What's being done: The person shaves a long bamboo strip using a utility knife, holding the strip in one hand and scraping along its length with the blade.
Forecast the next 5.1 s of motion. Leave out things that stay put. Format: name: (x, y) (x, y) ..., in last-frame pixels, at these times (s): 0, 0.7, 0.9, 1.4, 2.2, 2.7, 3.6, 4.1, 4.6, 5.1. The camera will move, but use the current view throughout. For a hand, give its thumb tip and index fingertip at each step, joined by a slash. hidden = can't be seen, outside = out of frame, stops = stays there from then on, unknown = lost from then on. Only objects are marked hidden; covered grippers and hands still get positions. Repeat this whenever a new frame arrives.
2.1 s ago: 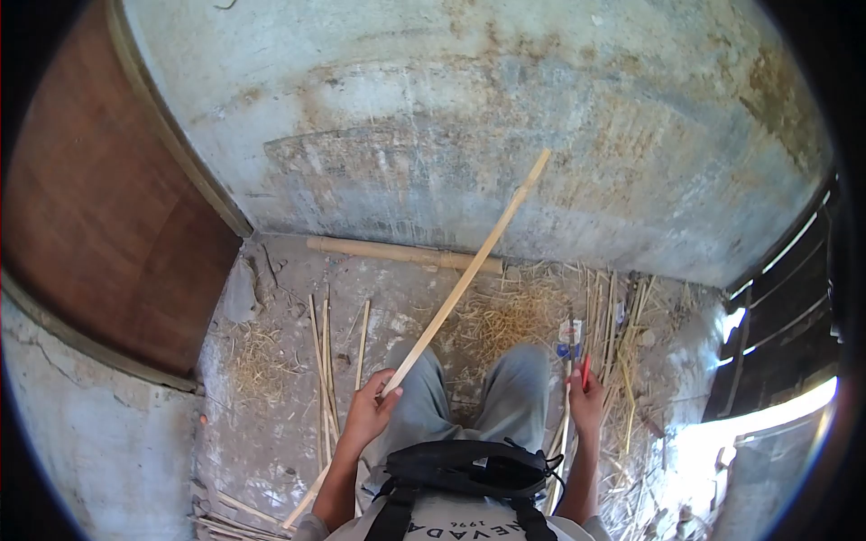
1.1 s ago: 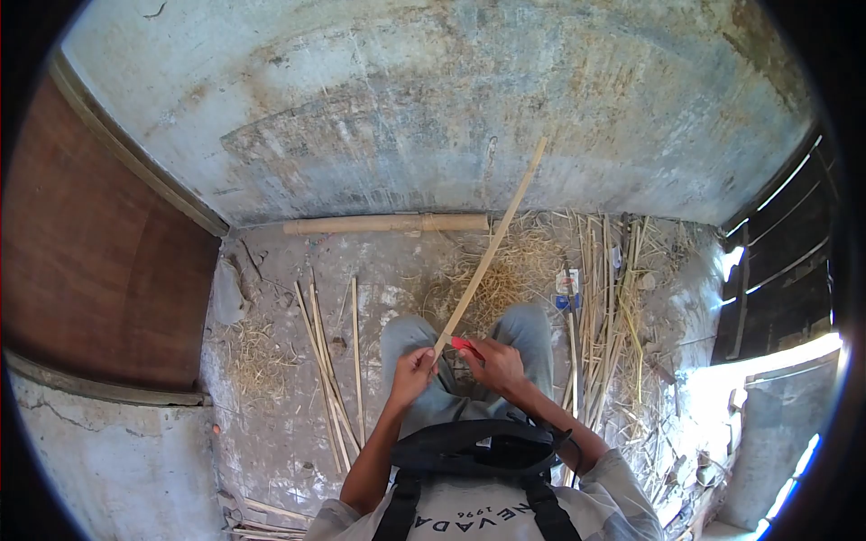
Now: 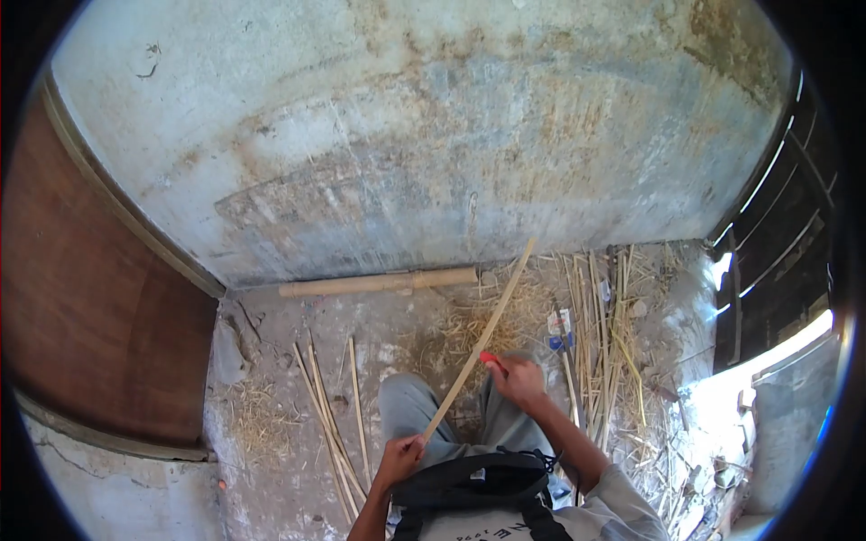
long bamboo strip: (445, 406) (439, 397) (436, 402) (423, 406) (427, 398) (427, 398) (408, 407) (412, 393) (427, 399) (436, 398)
red utility knife: (491, 361) (479, 350) (489, 336) (491, 335) (463, 355) (475, 336) (530, 296) (487, 326) (482, 333) (495, 316)
left hand: (420, 439)/(425, 449) (410, 445)/(419, 451) (402, 453)/(409, 461) (382, 460)/(388, 468) (404, 438)/(414, 443) (392, 459)/(401, 467) (366, 475)/(372, 485) (375, 459)/(383, 467) (384, 460)/(390, 457) (398, 457)/(399, 455)
right hand: (492, 366)/(499, 361) (481, 356)/(489, 351) (491, 341)/(497, 338) (492, 340)/(497, 336) (468, 363)/(475, 354) (479, 341)/(487, 335) (530, 301)/(534, 296) (485, 332)/(487, 322) (475, 336)/(480, 324) (482, 323)/(480, 329)

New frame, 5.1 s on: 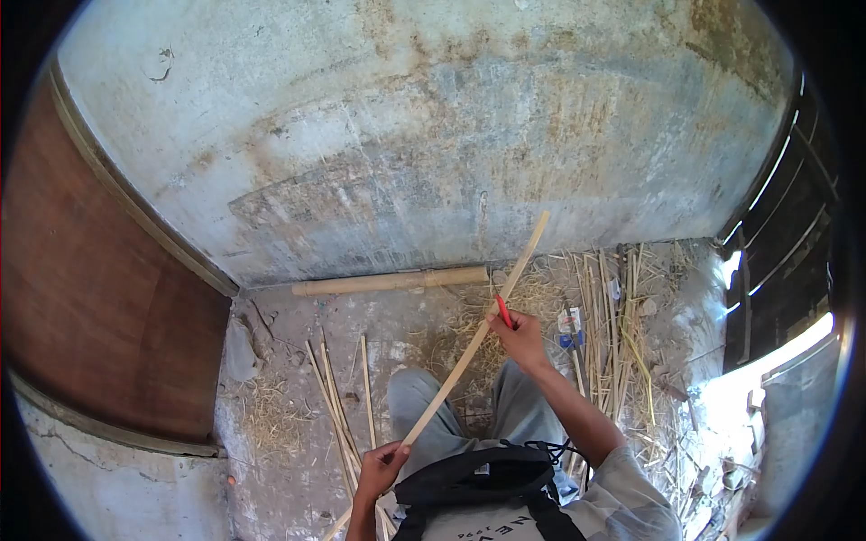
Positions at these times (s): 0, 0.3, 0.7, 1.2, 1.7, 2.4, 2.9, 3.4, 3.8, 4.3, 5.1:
long bamboo strip: (445, 391) (448, 389) (449, 392) (449, 378) (451, 374) (440, 374) (441, 377) (439, 377) (439, 377) (437, 382) (438, 395)
red utility knife: (503, 310) (509, 308) (507, 309) (514, 305) (500, 332) (464, 371) (459, 370) (458, 369) (458, 368) (463, 359) (496, 319)
left hand: (407, 449)/(408, 448) (412, 446)/(412, 442) (411, 445)/(419, 451) (415, 432)/(408, 421) (410, 432)/(410, 428) (430, 399)/(436, 402) (430, 401)/(433, 399) (427, 405)/(429, 399) (425, 406)/(429, 401) (420, 416)/(421, 407) (403, 450)/(405, 446)
right hand: (491, 317)/(488, 323) (495, 315)/(493, 324) (492, 316)/(496, 328) (493, 311)/(498, 327) (492, 338)/(495, 325) (466, 379)/(470, 359) (459, 380)/(469, 365) (458, 377)/(468, 364) (459, 376)/(470, 364) (465, 367)/(475, 355) (495, 326)/(504, 321)

